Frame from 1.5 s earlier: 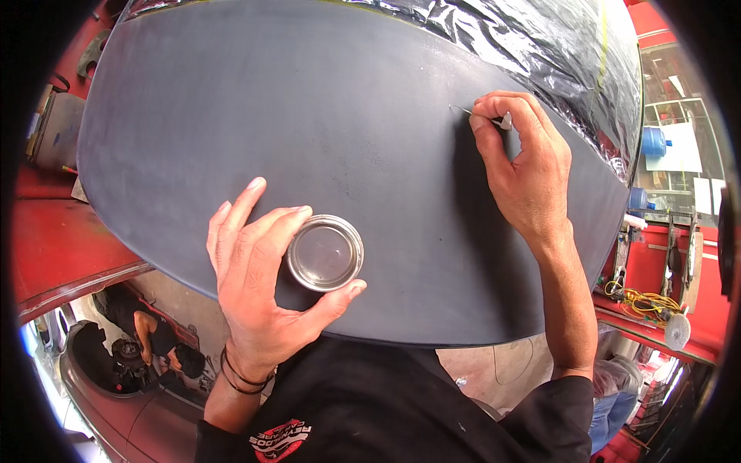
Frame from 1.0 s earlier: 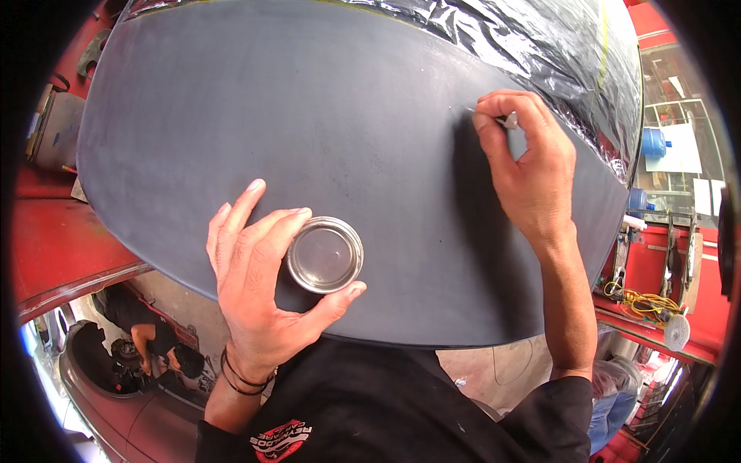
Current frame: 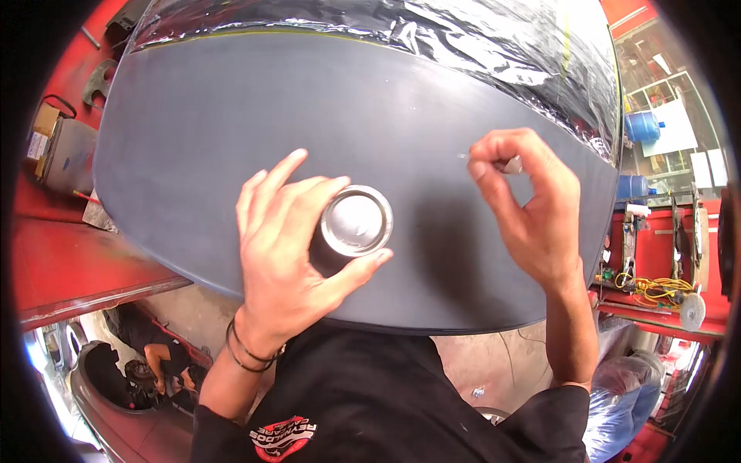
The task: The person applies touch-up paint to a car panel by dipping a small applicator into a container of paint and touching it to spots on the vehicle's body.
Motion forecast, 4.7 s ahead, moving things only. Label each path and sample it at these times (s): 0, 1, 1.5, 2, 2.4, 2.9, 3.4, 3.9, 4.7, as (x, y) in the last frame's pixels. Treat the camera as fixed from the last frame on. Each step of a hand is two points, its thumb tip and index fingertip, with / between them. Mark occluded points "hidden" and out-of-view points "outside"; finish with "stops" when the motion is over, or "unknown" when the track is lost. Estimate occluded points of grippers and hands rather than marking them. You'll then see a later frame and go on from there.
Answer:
small round metal paint can: (355, 222) (413, 134) (433, 129) (312, 157) (281, 175) (282, 169) (294, 160) (348, 156) (317, 174)
thin touch-up paint applicator: (489, 161) (465, 127) (478, 130) (492, 85) (484, 87) (486, 86) (495, 81) (384, 146) (476, 96)
left hand: (364, 252)/(344, 184) (409, 172)/(416, 96) (429, 165)/(439, 97) (318, 194)/(314, 116) (298, 215)/(277, 132) (304, 212)/(278, 127) (308, 199)/(293, 118) (353, 198)/(348, 113) (320, 212)/(317, 128)
right hand: (480, 163)/(484, 152) (462, 137)/(465, 117) (477, 137)/(482, 122) (488, 86)/(490, 77) (479, 89)/(482, 80) (481, 88)/(483, 80) (488, 83)/(492, 74) (396, 154)/(398, 134) (469, 98)/(475, 90)

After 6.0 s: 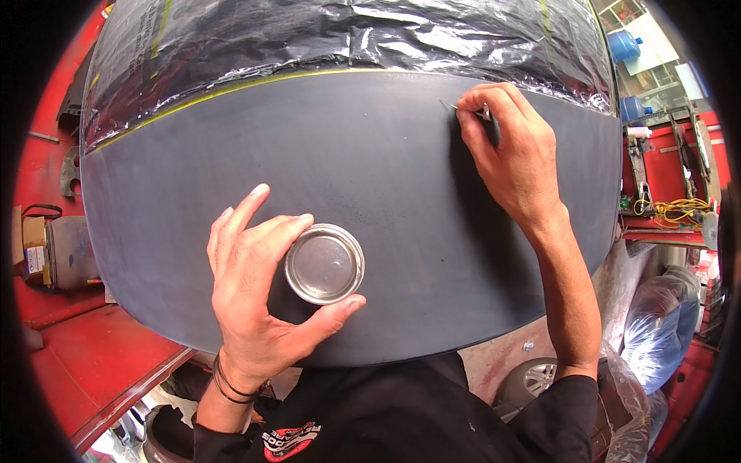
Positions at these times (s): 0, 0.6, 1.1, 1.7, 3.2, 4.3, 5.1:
small round metal paint can: (323, 264) (347, 219) (399, 217) (417, 219) (364, 255) (481, 383) (528, 382)
thin touch-up paint applicator: (468, 109) (506, 116) (481, 259) (450, 227) (460, 106) (561, 330) (581, 345)
left hand: (346, 295)/(308, 222) (356, 252)/(334, 179) (403, 255)/(391, 172) (419, 254)/(418, 176) (371, 290)/(353, 211) (492, 381)/(466, 384) (539, 375)/(521, 383)
right hand: (465, 112)/(469, 104) (495, 116)/(501, 102) (467, 253)/(471, 247) (458, 231)/(454, 226) (458, 111)/(459, 99) (549, 330)/(558, 331) (572, 345)/(582, 347)

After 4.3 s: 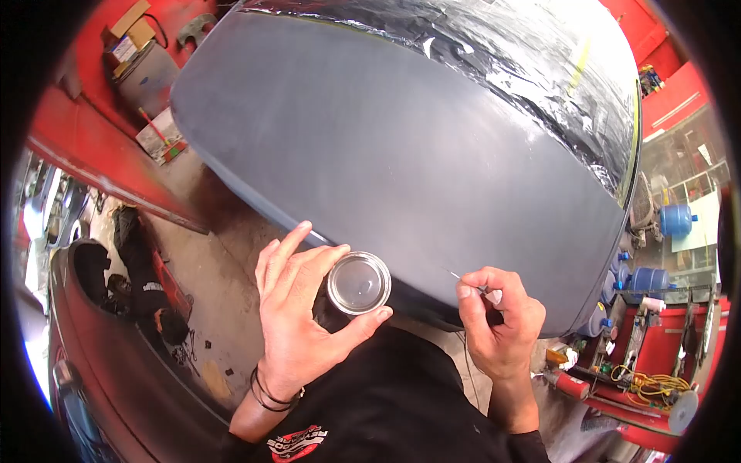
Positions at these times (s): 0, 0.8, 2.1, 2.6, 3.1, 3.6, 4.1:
small round metal paint can: (358, 284) (411, 352) (312, 191) (349, 184) (360, 184) (332, 172) (333, 171)
thin touch-up paint applicator: (475, 288) (497, 350) (410, 254) (382, 199) (376, 188) (452, 169) (480, 180)
left hand: (372, 309)/(344, 250) (428, 367)/(400, 329) (310, 221)/(315, 159) (345, 212)/(354, 153) (354, 210)/(366, 153) (330, 198)/(335, 142) (332, 197)/(338, 143)
right hand: (462, 284)/(471, 279) (486, 347)/(497, 347) (400, 250)/(406, 243) (383, 205)/(380, 183) (383, 197)/(376, 176) (449, 169)/(453, 161) (473, 179)/(479, 171)

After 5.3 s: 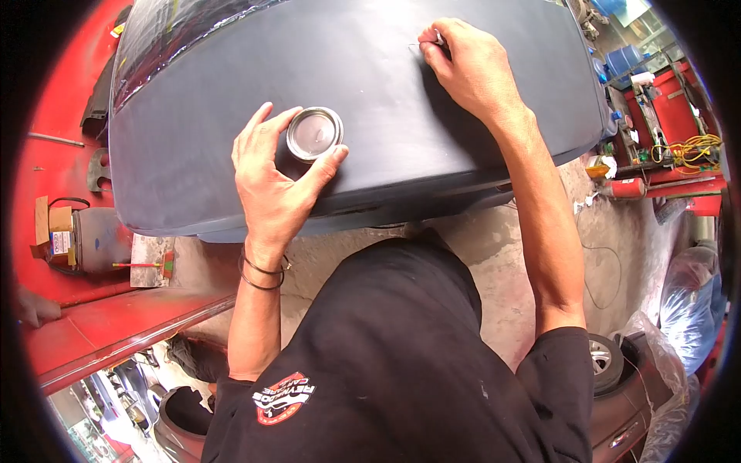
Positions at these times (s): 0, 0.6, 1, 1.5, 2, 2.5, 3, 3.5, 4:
thin touch-up paint applicator: (428, 42) (430, 44) (429, 42) (428, 48) (429, 43) (340, 110) (399, 51) (435, 42) (432, 45)
right hand: (425, 44)/(429, 38) (424, 46)/(428, 39) (427, 46)/(431, 39) (424, 50)/(427, 42) (425, 45)/(428, 41) (340, 110)/(337, 101) (395, 58)/(394, 49) (429, 46)/(431, 38) (427, 46)/(429, 38)

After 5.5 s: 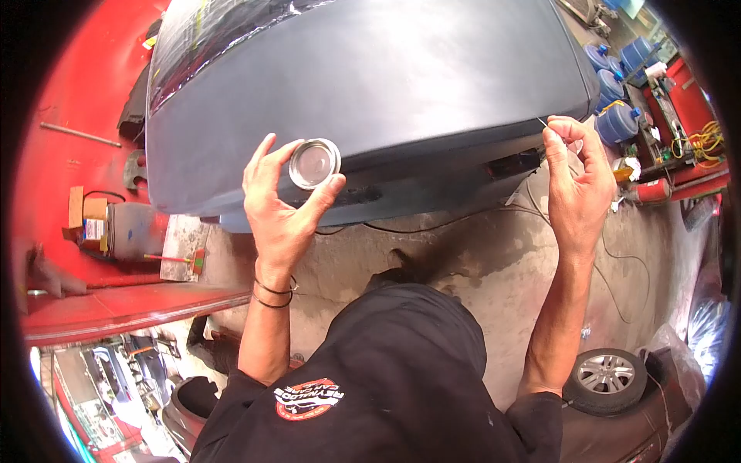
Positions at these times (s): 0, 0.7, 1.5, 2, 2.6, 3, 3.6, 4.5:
small round metal paint can: (314, 164) (384, 220) (304, 143) (311, 146) (483, 185) (550, 199) (617, 157) (644, 112)
thin touch-up paint applicator: (560, 135) (509, 177) (427, 101) (446, 92) (535, 161) (583, 180) hidden hidden
left hand: (338, 181)/(302, 146) (405, 243)/(368, 196) (320, 164)/(292, 120) (333, 167)/(295, 121) (495, 222)/(473, 151) (554, 229)/(544, 162) (623, 182)/(609, 120) (567, 181)/(553, 178)
right hand: (552, 132)/(555, 125) (509, 182)/(510, 170) (427, 104)/(416, 90) (454, 93)/(440, 80) (530, 160)/(519, 155) (578, 176)/(570, 170) (637, 153)/(630, 142) (651, 103)/(646, 97)

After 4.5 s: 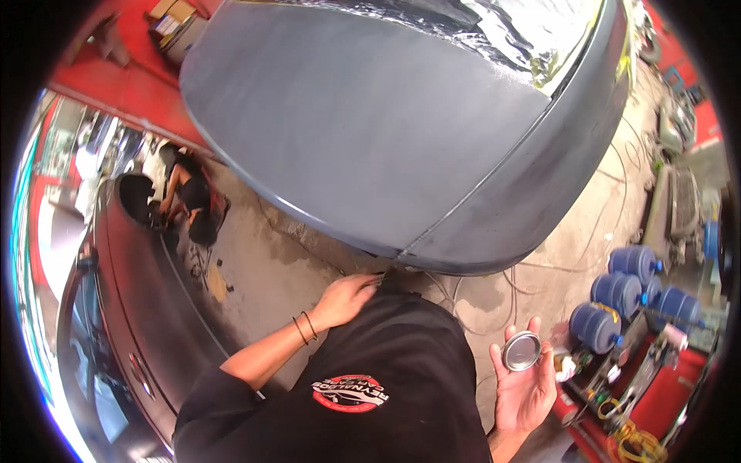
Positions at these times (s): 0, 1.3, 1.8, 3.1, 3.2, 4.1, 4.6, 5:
small round metal paint can: (521, 351) (591, 268) (631, 238) (623, 231) (619, 237) (588, 282) (602, 240) (636, 168)
thin touch-up paint applicator: hidden hidden hidden hidden hidden (598, 255) (611, 211) (638, 149)
left hand: (374, 291)/(376, 277) outside/(593, 432) (672, 408)/(677, 386) (502, 344)/(497, 346) (471, 380)/(469, 385) (593, 313)/(573, 269) (608, 265)/(591, 209) (648, 191)/(621, 149)
right hand: (551, 357)/(547, 345) (615, 256)/(598, 246) (656, 226)/(636, 214) (637, 210)/(632, 212) (632, 215)/(628, 218) (597, 248)/(591, 257) (606, 210)/(601, 211) (632, 152)/(632, 155)

